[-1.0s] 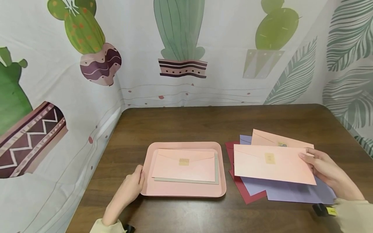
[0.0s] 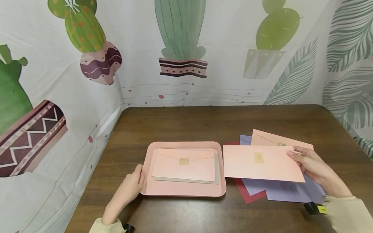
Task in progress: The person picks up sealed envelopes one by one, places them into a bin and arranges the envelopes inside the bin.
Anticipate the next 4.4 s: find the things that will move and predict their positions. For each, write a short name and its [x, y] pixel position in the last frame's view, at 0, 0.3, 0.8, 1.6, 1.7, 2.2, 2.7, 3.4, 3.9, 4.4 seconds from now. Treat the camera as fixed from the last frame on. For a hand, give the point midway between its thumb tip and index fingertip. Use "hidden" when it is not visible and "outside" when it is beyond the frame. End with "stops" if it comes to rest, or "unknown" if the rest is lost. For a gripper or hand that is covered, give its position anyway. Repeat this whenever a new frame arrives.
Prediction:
pink envelope with gold sticker: [262, 162] [258, 163] [253, 162] [243, 159] [241, 159] [237, 159] [231, 159] [223, 159] [218, 159] [213, 160]
right hand: [279, 153] [276, 153] [270, 151] [262, 148] [261, 148] [256, 147] [249, 147] [241, 147] [236, 147] [233, 147]

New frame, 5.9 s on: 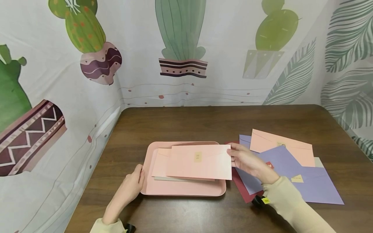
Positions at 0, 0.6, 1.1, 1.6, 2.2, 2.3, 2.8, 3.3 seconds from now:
pink envelope with gold sticker: [199, 162] [195, 163] [191, 162] [186, 163] stops
right hand: [219, 150] [215, 150] [211, 150] [206, 152] [212, 148] [214, 147] [238, 142] [264, 152]

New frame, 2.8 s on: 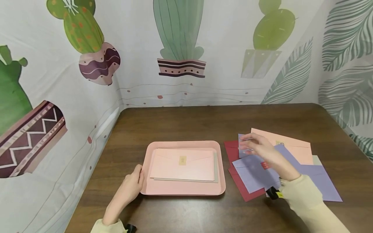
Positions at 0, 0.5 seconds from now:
right hand: [237, 141] [263, 151]

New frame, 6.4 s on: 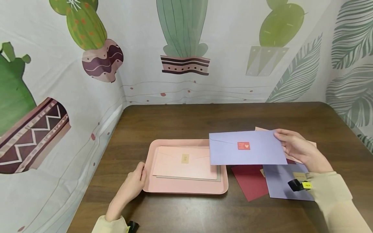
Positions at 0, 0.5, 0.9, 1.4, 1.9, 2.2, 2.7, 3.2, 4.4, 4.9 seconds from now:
purple envelope with red heart sticker: hidden hidden hidden [227, 151] [223, 151] [218, 152] [212, 155] [206, 156] [189, 160] [190, 160]

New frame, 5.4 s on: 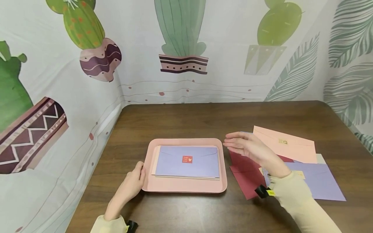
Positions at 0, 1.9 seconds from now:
right hand: [225, 138] [302, 149]

